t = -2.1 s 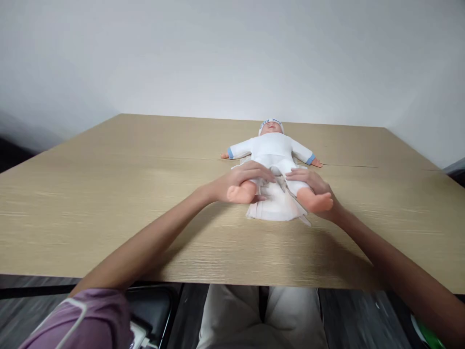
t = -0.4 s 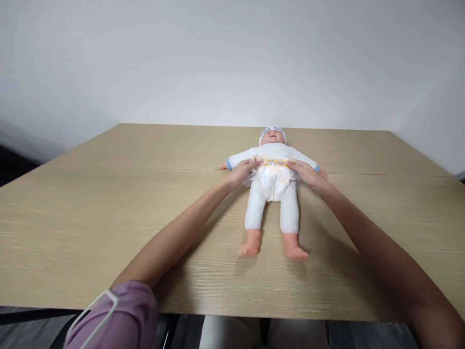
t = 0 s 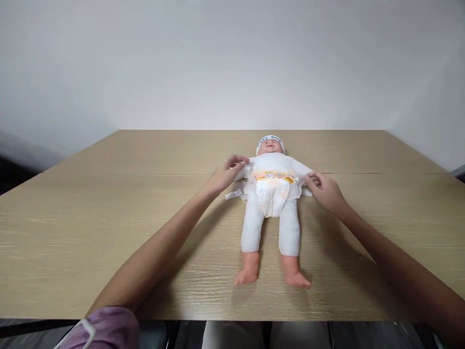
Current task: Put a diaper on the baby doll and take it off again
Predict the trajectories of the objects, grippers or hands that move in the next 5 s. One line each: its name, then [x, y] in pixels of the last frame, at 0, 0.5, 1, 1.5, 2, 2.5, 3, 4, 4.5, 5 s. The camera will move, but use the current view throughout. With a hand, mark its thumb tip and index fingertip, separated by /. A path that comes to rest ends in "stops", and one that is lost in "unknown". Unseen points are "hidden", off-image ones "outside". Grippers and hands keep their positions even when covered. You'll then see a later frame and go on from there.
left hand: [249, 163]/[249, 163] [294, 184]/[290, 176] [289, 190]/[287, 176] [284, 177]/[285, 165] [240, 193]/[235, 190] [248, 172]/[239, 184] [264, 178]/[255, 174] [269, 214]/[261, 219] [268, 212]/[264, 215] [268, 212]/[260, 215]
right hand: [302, 178]/[304, 182] [303, 192]/[313, 193] [286, 175]/[292, 181] [292, 191]/[282, 179] [286, 186]/[280, 180] [259, 181]/[267, 183] [265, 176]/[273, 177] [279, 221]/[280, 220] [278, 221]/[278, 216] [279, 219]/[284, 215]

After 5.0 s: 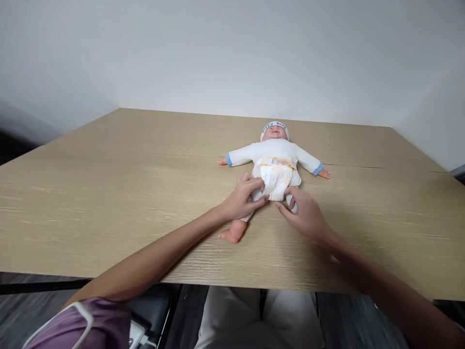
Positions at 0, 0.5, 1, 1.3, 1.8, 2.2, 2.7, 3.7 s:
baby doll in white outfit: [275, 167] [275, 167] [275, 167] [275, 167] [275, 171] [286, 187] outside outside
white disposable diaper: [276, 179] [276, 179] [275, 182] [274, 180] [275, 180] [287, 196] outside outside
left hand: [269, 196]/[261, 198] [270, 194]/[256, 181] [272, 191]/[270, 186] [270, 189]/[267, 185] [248, 165]/[242, 151] [255, 175]/[244, 169] outside outside
right hand: [279, 203]/[284, 200] [283, 197]/[293, 191] [282, 195]/[288, 199] [286, 193]/[288, 196] [302, 164]/[309, 151] [312, 167]/[309, 161] outside/[326, 323] [327, 324]/[322, 315]

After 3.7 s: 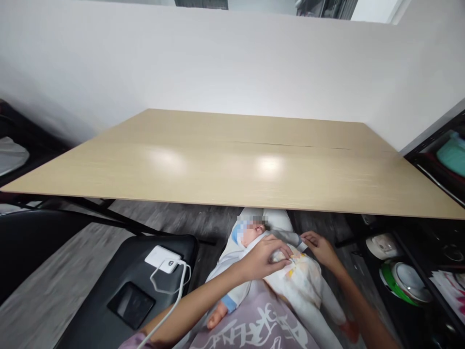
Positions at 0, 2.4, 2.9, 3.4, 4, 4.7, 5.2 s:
baby doll in white outfit: [280, 271] [274, 277] [273, 277] [272, 277] [266, 278] [281, 232] [276, 193]
white disposable diaper: [298, 279] hidden hidden [273, 216] stops
left hand: [293, 265]/[293, 260] [316, 333]/[319, 294] [315, 329]/[319, 293] [316, 329]/[320, 293] [245, 298]/[249, 280] [247, 218]/[246, 205] [243, 179]/[235, 175]

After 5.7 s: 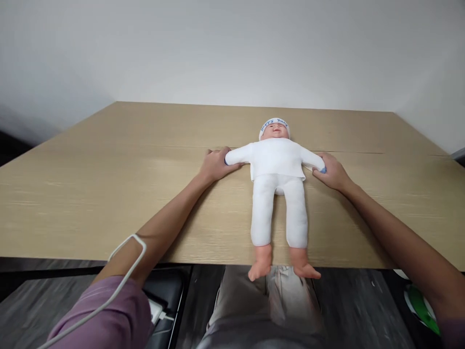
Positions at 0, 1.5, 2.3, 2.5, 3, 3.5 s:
baby doll in white outfit: [278, 175] [276, 146] stops
white disposable diaper: [287, 291] [287, 291] outside outside [295, 311] [288, 291]
left hand: [244, 164]/[232, 157] [267, 324]/[261, 304] [313, 348]/[299, 309] outside [289, 307]/[281, 293] [284, 303]/[279, 299]
right hand: [312, 169]/[313, 161] [320, 311]/[312, 314] [317, 335]/[304, 295] outside/[323, 333] [302, 295]/[299, 278] [280, 261]/[277, 233]

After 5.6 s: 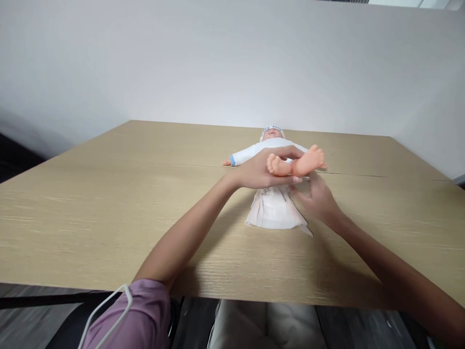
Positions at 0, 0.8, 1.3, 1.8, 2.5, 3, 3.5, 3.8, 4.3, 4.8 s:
baby doll in white outfit: [274, 158] [275, 166] [278, 181] stops
white disposable diaper: [276, 207] [275, 204] [276, 204] [281, 181] [277, 186] [278, 195] [277, 196] [275, 196] [274, 190] [271, 193]
left hand: [302, 184]/[307, 167] [245, 217]/[265, 207] [254, 208]/[264, 204] [269, 173]/[264, 176] [266, 163]/[262, 169] [299, 177]/[295, 175] [299, 184]/[296, 173] [296, 191]/[298, 165] [243, 189]/[248, 186] [243, 182]/[231, 188]
right hand: [289, 184]/[292, 169] [306, 210]/[291, 208] [301, 214]/[290, 202] [300, 176]/[296, 180] [293, 171]/[294, 176] [307, 189]/[315, 192] [305, 176]/[312, 185] [287, 173]/[289, 176] [285, 178]/[281, 174] [261, 176]/[269, 174]

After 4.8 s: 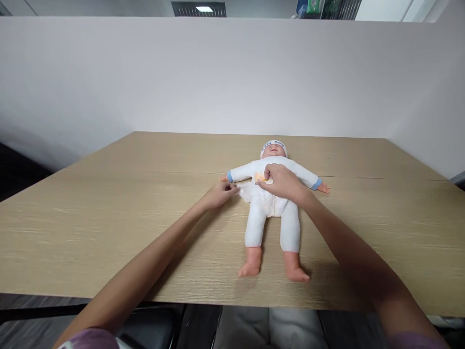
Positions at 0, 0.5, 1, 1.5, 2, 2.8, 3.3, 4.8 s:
baby doll in white outfit: [273, 187] [273, 187] [273, 187] [273, 187] [273, 187] [273, 187] [273, 187] outside
white disposable diaper: [270, 198] [273, 200] [272, 196] [275, 196] [274, 194] [274, 195] [275, 197] outside
left hand: [242, 189]/[230, 194] [267, 168]/[262, 180] [263, 183]/[256, 176] [272, 216]/[261, 213] [269, 212]/[265, 211] [268, 209]/[260, 198] [263, 205]/[263, 203] outside
right hand: [259, 181]/[267, 180] [258, 183]/[267, 182] [274, 175]/[274, 174] [285, 219]/[286, 218] [279, 217]/[278, 214] [282, 211]/[287, 210] [284, 206]/[286, 209] outside/[334, 333]

